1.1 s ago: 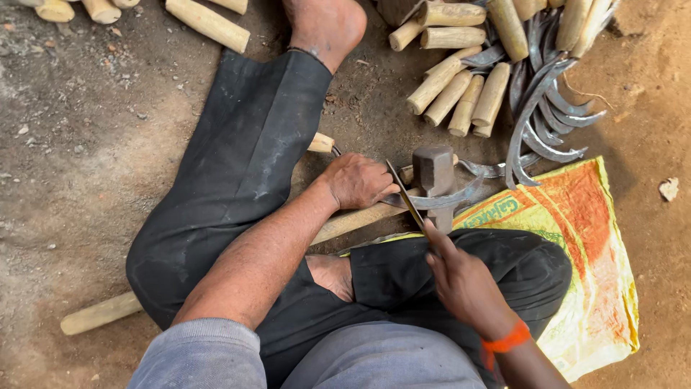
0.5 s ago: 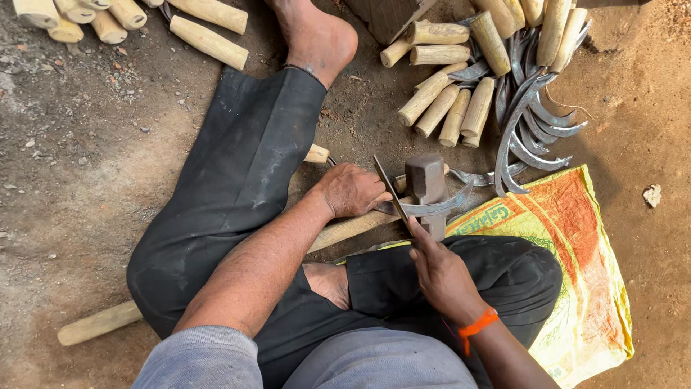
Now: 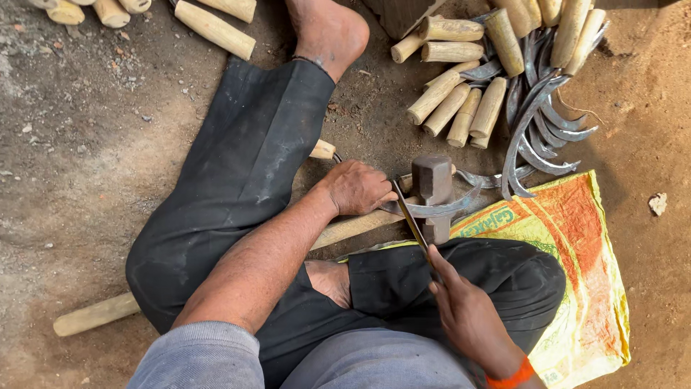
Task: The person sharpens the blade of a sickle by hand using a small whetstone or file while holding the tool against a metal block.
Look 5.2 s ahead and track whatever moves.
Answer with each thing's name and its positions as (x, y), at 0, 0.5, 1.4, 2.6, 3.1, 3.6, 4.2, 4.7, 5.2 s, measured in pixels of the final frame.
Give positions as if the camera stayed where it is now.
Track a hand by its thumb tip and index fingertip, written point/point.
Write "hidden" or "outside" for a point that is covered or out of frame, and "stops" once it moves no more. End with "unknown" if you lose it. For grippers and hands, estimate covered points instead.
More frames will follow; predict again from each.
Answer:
flat metal hand file: (413, 224) (415, 227) (413, 216) (433, 221) (402, 195) (389, 177) (448, 205) (417, 226) (414, 225)
curved sickle with wooden handle: (391, 206) (392, 207) (390, 204) (379, 197) (382, 200) stops
left hand: (392, 199)/(378, 192) (392, 200)/(376, 195) (392, 195)/(375, 189) (390, 187)/(367, 180) (395, 193)/(376, 186) stops
right hand: (428, 277)/(428, 238) (427, 277)/(427, 238) (434, 274)/(433, 235) (455, 285)/(456, 237) (430, 255)/(427, 219) (417, 230)/(416, 195) (463, 281)/(467, 237) (439, 288)/(441, 243) (437, 291)/(436, 245)

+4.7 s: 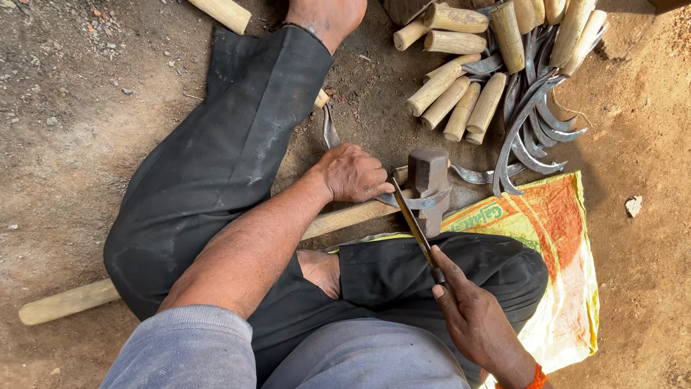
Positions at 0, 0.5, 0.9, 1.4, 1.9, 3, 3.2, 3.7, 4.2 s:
flat metal hand file: (413, 225) (411, 224) (417, 177) (393, 180) (392, 172) (412, 227) (391, 185) (402, 211) (409, 230)
right hand: (433, 288)/(436, 243) (431, 291)/(432, 245) (433, 247)/(437, 207) (417, 244)/(417, 209) (410, 238)/(412, 202) (429, 283)/(428, 243) (410, 249)/(411, 213) (417, 269)/(420, 230) (422, 279)/(423, 239)

